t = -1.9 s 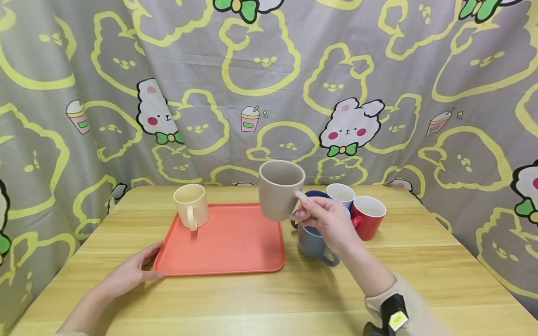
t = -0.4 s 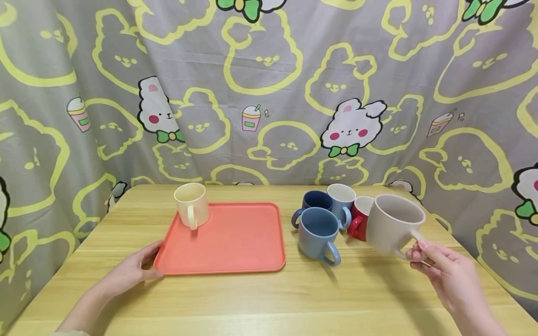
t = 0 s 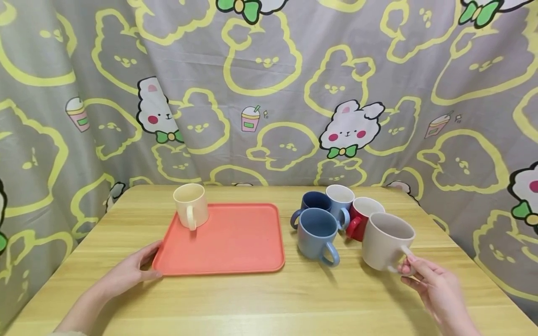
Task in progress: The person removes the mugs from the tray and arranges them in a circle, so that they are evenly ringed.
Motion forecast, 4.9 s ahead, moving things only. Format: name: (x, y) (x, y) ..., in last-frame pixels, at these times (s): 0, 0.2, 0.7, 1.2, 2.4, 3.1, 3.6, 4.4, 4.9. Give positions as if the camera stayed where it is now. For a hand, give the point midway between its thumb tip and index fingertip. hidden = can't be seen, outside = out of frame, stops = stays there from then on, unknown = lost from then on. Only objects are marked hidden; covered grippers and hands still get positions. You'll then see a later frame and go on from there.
right hand: (410, 263) (407, 267) (396, 265) (389, 266) (364, 215) (254, 199) (212, 208) (189, 223) (186, 227)

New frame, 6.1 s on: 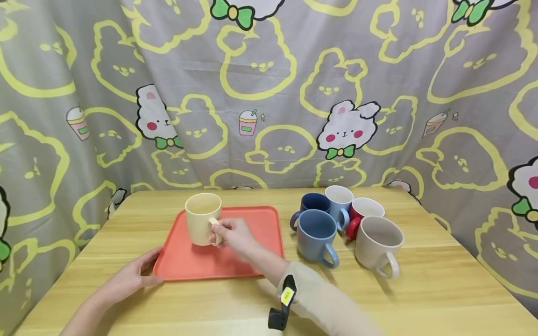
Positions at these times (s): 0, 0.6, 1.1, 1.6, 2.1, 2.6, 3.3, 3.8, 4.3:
pale yellow mug: (204, 219) (224, 209) (263, 200) (301, 201) (338, 212) (364, 227) (363, 239) (361, 246) (355, 254)
right hand: (208, 230) (236, 225) (279, 219) (323, 223) (367, 240) (393, 255) (392, 266) (390, 272) (379, 282)

